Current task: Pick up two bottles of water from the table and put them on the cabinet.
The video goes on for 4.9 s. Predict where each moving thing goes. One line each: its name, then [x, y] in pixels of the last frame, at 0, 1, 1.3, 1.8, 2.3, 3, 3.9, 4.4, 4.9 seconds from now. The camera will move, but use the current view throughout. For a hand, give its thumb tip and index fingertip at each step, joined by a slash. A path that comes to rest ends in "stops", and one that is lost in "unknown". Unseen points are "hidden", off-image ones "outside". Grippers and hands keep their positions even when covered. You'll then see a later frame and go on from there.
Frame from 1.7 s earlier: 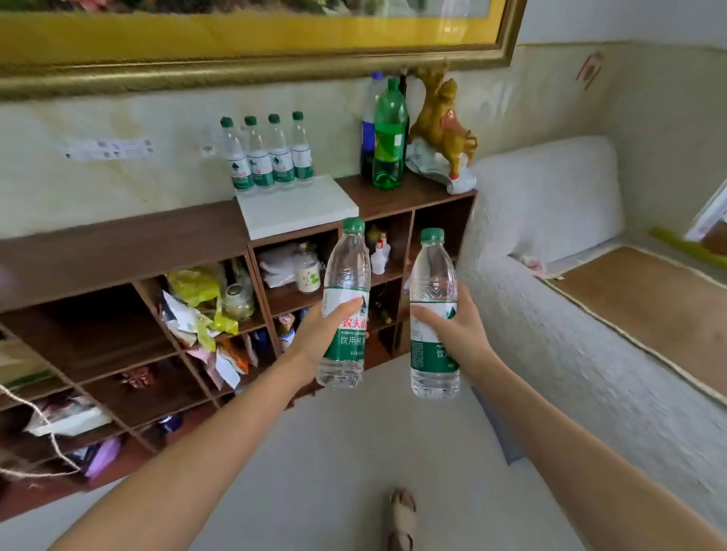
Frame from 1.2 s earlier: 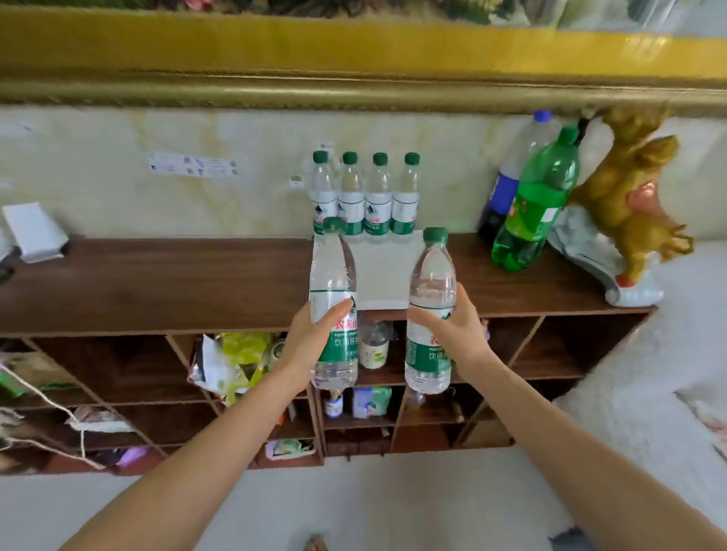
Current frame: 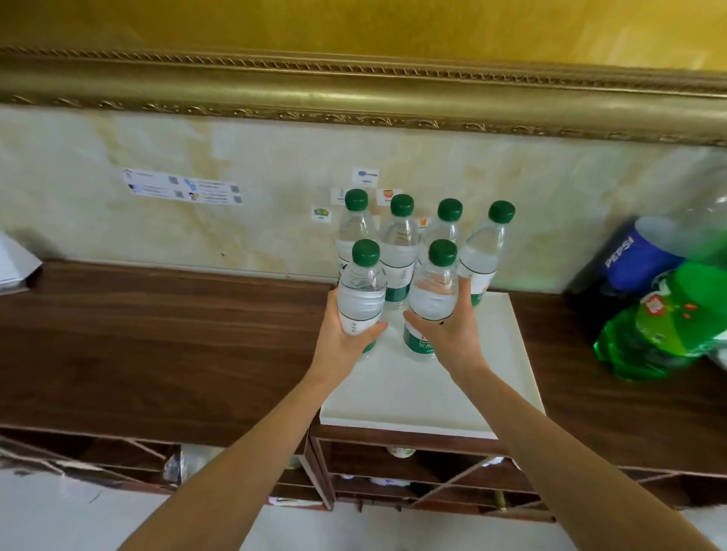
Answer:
green-capped water bottle: [361, 298] [355, 279] [355, 276] [358, 280] [355, 276] [359, 276] [359, 276] [359, 276] hidden
green-capped water bottle: [432, 299] [437, 304] [438, 303] [407, 292] [399, 283] [403, 283] [403, 283] [403, 283] hidden
left hand: [384, 326]/[359, 288] [368, 321]/[347, 287] [370, 320]/[347, 287] [368, 323]/[349, 284] [367, 323]/[348, 285] [331, 296]/[335, 291] [340, 315]/[340, 309] [278, 408]/[268, 392] outside
right hand: [403, 314]/[437, 275] [407, 339]/[438, 304] [408, 339]/[438, 306] [386, 337]/[410, 308] [376, 326]/[402, 304] [417, 317]/[412, 315] [399, 341]/[396, 339] [331, 378]/[328, 368] outside

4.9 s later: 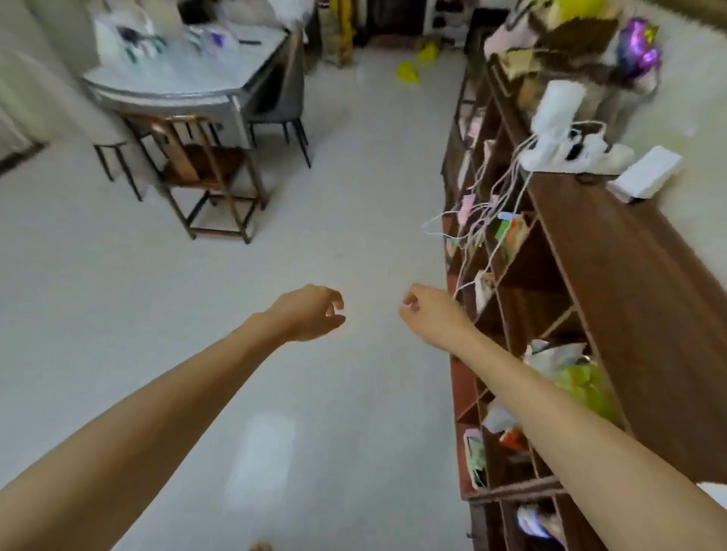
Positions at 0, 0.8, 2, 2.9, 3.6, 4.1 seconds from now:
green-capped water bottle: hidden [124, 56] [124, 56] [124, 56] [123, 57] [139, 60]
left hand: [345, 316]/[342, 309] outside outside [70, 30]/[74, 32] [110, 38]/[109, 36] [134, 50]/[131, 43]
right hand: [402, 305]/[403, 303] [16, 208]/[31, 209] [24, 65]/[30, 69] [97, 36]/[112, 43] [116, 47]/[138, 50] [134, 58]/[146, 46]

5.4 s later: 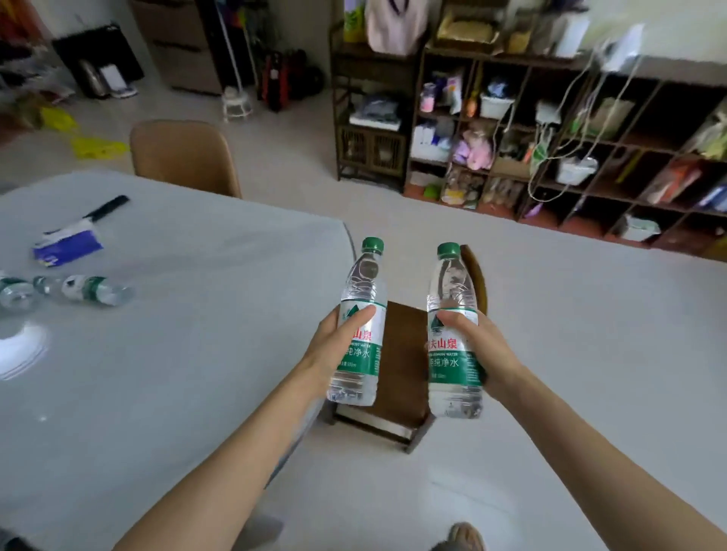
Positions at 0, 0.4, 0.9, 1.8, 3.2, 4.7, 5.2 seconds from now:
green-capped water bottle: [359, 324] [694, 321] outside outside outside outside outside
green-capped water bottle: [453, 333] outside outside outside outside outside outside
left hand: [373, 309]/[372, 308] [714, 309]/[685, 317] outside outside outside outside outside
right hand: [434, 318]/[436, 316] outside outside outside outside outside outside

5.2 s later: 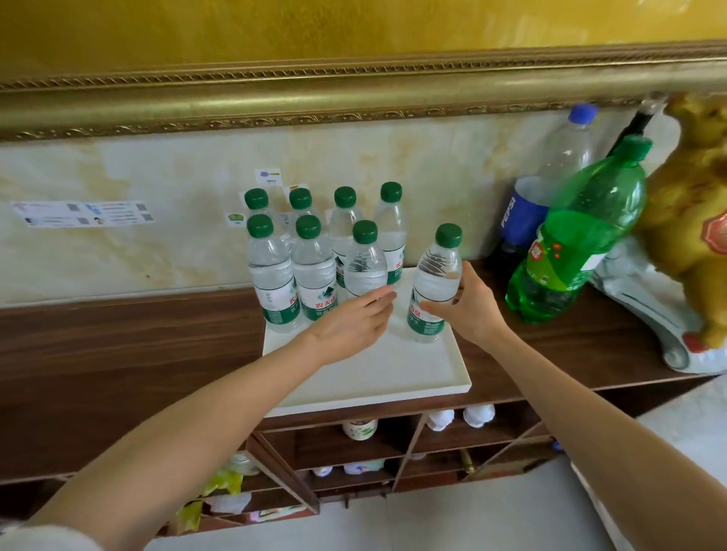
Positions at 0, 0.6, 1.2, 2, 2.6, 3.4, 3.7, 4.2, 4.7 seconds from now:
green-capped water bottle: [366, 274] [356, 261] [360, 266] [360, 266] [360, 266] [360, 266] hidden hidden hidden
green-capped water bottle: [434, 284] [432, 282] [431, 283] [395, 262] [394, 263] [412, 276] hidden hidden hidden
left hand: [359, 321]/[375, 307] [344, 304]/[352, 302] [366, 361]/[376, 336] [356, 368]/[360, 340] [354, 368]/[358, 339] [198, 530]/[191, 520] outside unknown
right hand: [420, 303]/[442, 266] [416, 300]/[438, 265] [417, 312]/[441, 281] [381, 300]/[401, 273] [385, 303]/[408, 285] [249, 457]/[256, 442] outside unknown

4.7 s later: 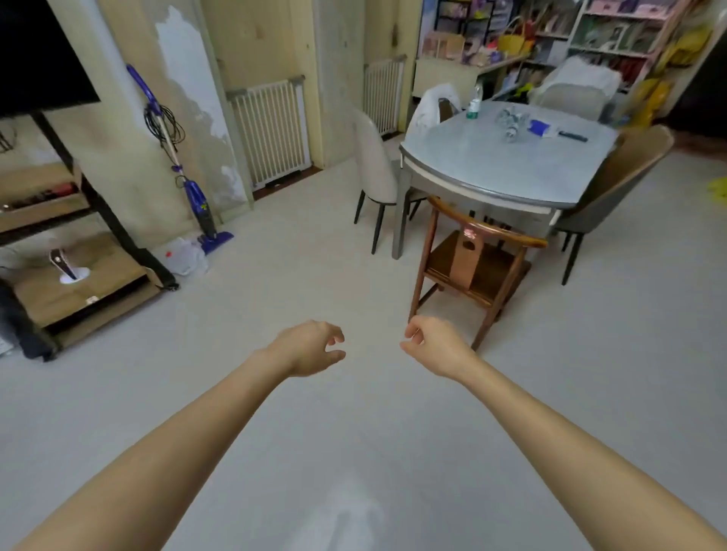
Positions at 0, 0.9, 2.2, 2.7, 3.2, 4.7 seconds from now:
left hand: [344, 350]/[342, 338] [293, 147]/[294, 149] [323, 76]/[325, 79] [363, 68]/[366, 71] [409, 66]/[414, 71] [494, 114]/[504, 115]
right hand: [403, 339]/[407, 337] [318, 156]/[321, 158] [337, 80]/[339, 82] [374, 74]/[376, 77] [415, 74]/[416, 77] [480, 106]/[481, 105]

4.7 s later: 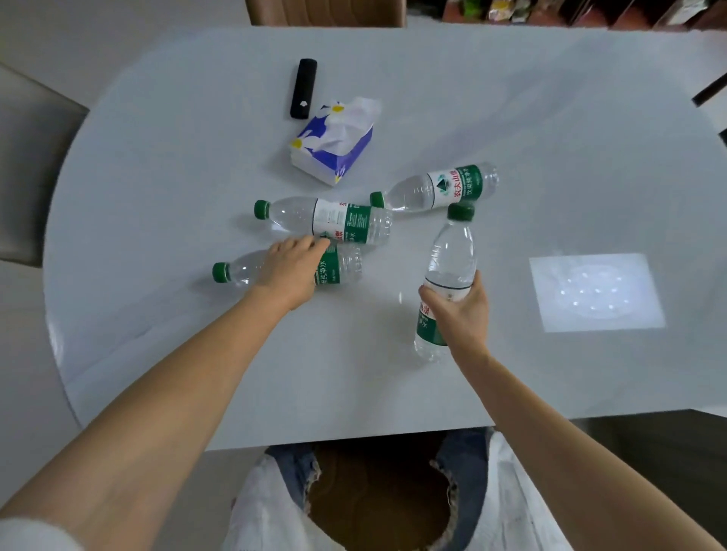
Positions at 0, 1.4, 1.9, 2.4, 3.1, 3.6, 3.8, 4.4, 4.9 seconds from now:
green-capped water bottle: [290, 267] [280, 355] [418, 491] hidden hidden hidden outside outside outside
green-capped water bottle: [445, 284] [418, 336] outside hidden hidden hidden hidden outside outside
left hand: [308, 281]/[325, 238] [305, 353]/[296, 333] [460, 481]/[470, 481] unknown
right hand: [422, 292]/[444, 278] [394, 336]/[406, 324] outside unknown

